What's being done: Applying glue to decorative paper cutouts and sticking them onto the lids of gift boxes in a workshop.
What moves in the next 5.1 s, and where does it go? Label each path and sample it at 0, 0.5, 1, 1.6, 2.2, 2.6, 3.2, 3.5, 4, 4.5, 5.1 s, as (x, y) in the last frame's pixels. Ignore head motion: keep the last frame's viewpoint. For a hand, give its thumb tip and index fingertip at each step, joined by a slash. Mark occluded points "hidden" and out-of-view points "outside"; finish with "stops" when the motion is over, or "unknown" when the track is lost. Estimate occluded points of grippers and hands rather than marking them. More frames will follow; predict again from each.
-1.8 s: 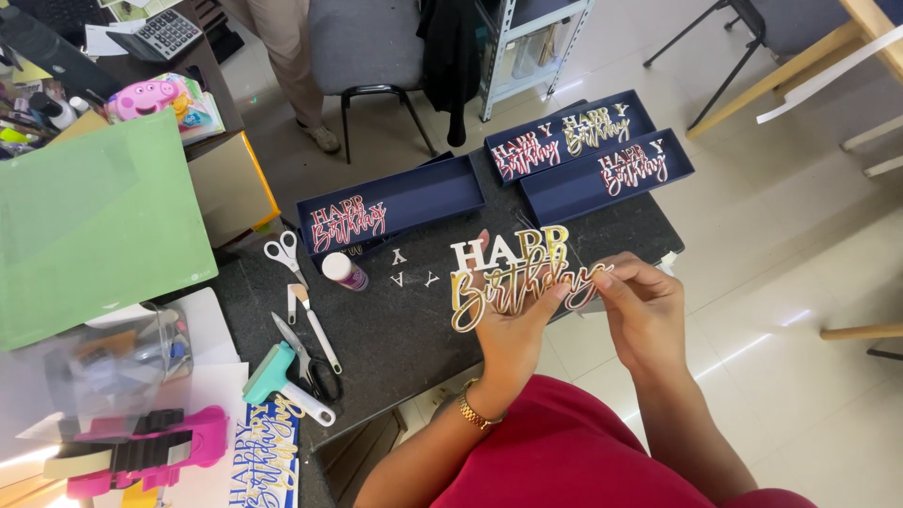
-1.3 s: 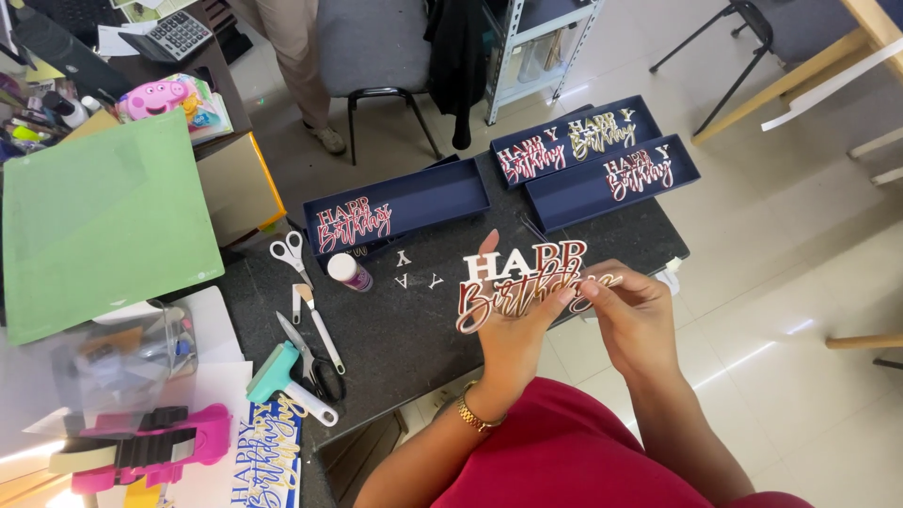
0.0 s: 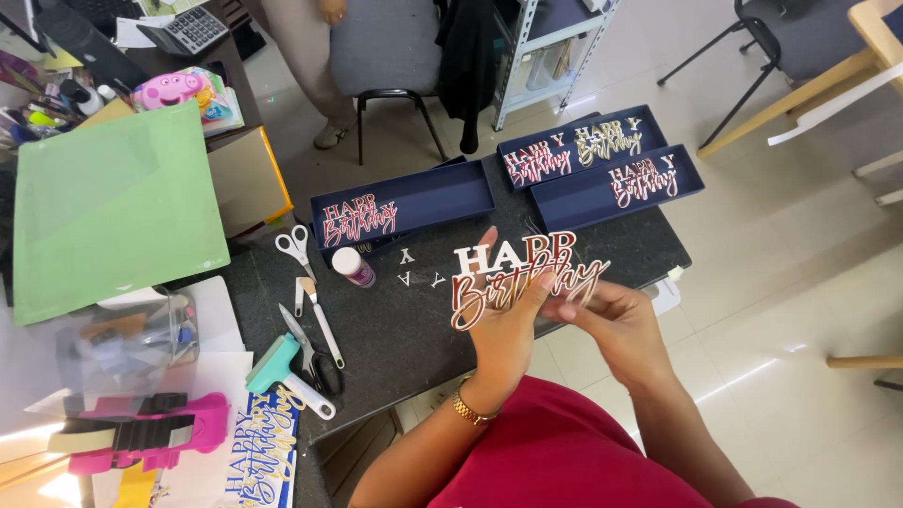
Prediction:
layered Happy Birthday cutout with white HA letters: (522, 278) (541, 278) (543, 277) (542, 279) (557, 278) (557, 279) (572, 294) (565, 304) (568, 304) (564, 293) (558, 291)
left hand: (557, 279)/(501, 233) (565, 288)/(546, 270) (555, 285)/(546, 286) (531, 275)/(531, 275) (504, 263)/(506, 257) (506, 265)/(506, 256) (547, 290)/(548, 276) (521, 284)/(528, 274) (529, 279)/(537, 271) (534, 278)/(532, 260) (530, 268)/(534, 263)
right hand: (560, 311)/(559, 288) (572, 281)/(578, 278) (565, 286)/(572, 275) (562, 283)/(568, 274) (572, 281)/(579, 266) (571, 283)/(580, 267) (569, 294)/(575, 269) (565, 289)/(573, 282) (558, 286)/(564, 279) (560, 276)/(566, 266) (551, 289)/(549, 271)

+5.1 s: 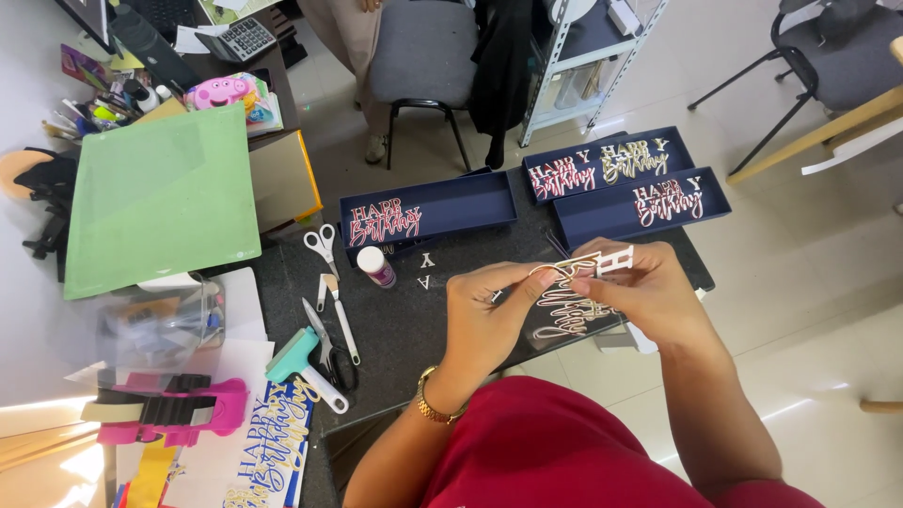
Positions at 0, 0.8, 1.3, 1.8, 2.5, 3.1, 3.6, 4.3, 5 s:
layered Happy Birthday cutout with white HA letters: (578, 295) (613, 300) (746, 302) (808, 321) (842, 301) (845, 290) (841, 283) (836, 266) (856, 295)
left hand: (552, 270)/(557, 265) (598, 276)/(595, 258) (737, 298)/(731, 284) (804, 308)/(793, 267) (838, 299)/(814, 239) (849, 239)/(852, 235) (857, 241)/(853, 229) (850, 270)/(839, 264) (891, 310)/(877, 284)
right hand: (571, 294)/(570, 276) (606, 299)/(608, 286) (722, 297)/(733, 288) (785, 315)/(786, 308) (812, 297)/(828, 284) (816, 281)/(833, 267) (813, 275)/(830, 259) (840, 286)/(842, 277) (849, 301)/(859, 302)

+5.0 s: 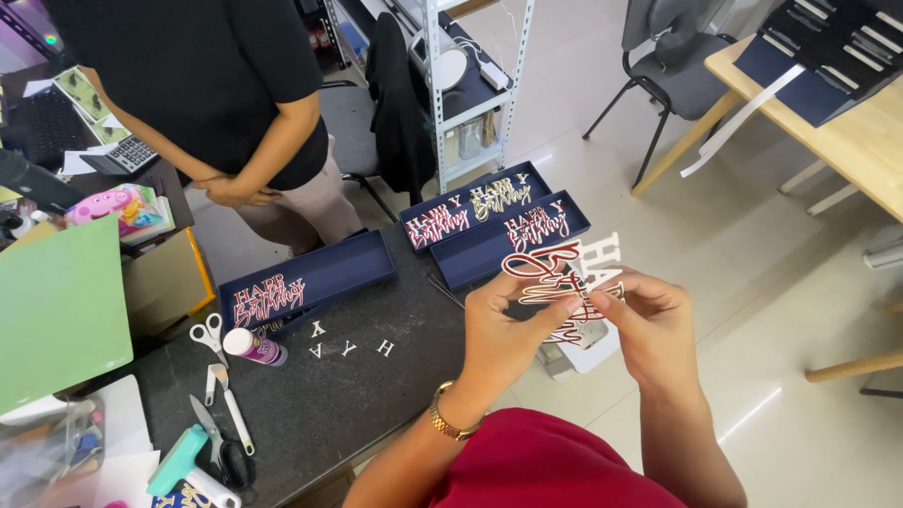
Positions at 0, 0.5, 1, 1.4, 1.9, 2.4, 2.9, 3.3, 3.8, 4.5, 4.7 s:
layered Happy Birthday cutout with white HA letters: (570, 289) (571, 296) (562, 284) (548, 274) (539, 266) (534, 266) (518, 266) (507, 268) (502, 281) (402, 298) (382, 305)
left hand: (583, 298)/(568, 278) (581, 307)/(564, 280) (574, 306)/(550, 265) (563, 294)/(534, 256) (559, 298)/(525, 253) (558, 303)/(516, 249) (540, 299)/(504, 262) (533, 304)/(502, 265) (514, 304)/(506, 295) (403, 313)/(397, 304) (381, 327)/(367, 309)
right hand: (578, 295)/(587, 295) (582, 299)/(587, 297) (608, 288)/(603, 297) (591, 288)/(590, 293) (579, 284)/(579, 291) (556, 294)/(561, 286) (549, 308)/(550, 306) (537, 321)/(542, 306) (522, 315)/(529, 307) (426, 305)/(429, 288) (399, 305)/(401, 291)

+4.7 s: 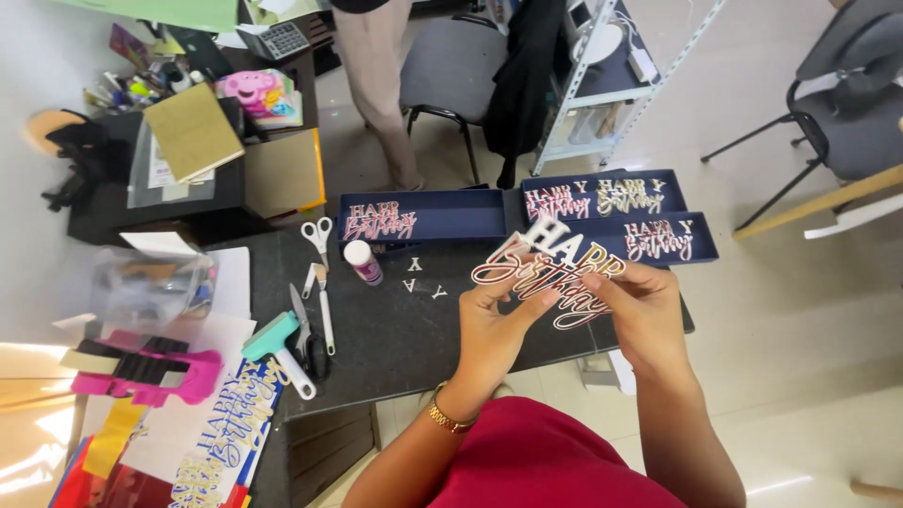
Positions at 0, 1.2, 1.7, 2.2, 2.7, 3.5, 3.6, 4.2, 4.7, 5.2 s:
layered Happy Birthday cutout with white HA letters: (553, 271) (408, 288) (417, 292) (395, 305) (393, 343) stops
small white paper letter H: (473, 304) (473, 304) (473, 304) (473, 304) (473, 304) (486, 352) (492, 357) (481, 352) (445, 328) (435, 331)
left hand: (564, 294)/(549, 271) (434, 309)/(423, 307) (443, 300)/(421, 289) (410, 324)/(398, 311) (388, 392)/(372, 360) (437, 394)/(419, 347) (437, 393)/(419, 347) (450, 387)/(432, 340) (419, 333)/(417, 327) (401, 337)/(399, 335)
right hand: (575, 277)/(581, 265) (448, 306)/(458, 303) (451, 310)/(459, 307) (443, 313)/(446, 318) (430, 348)/(438, 351) (476, 383)/(468, 355) (485, 375)/(474, 363) (476, 353)/(474, 345) (439, 334)/(443, 319) (428, 333)/(434, 315)

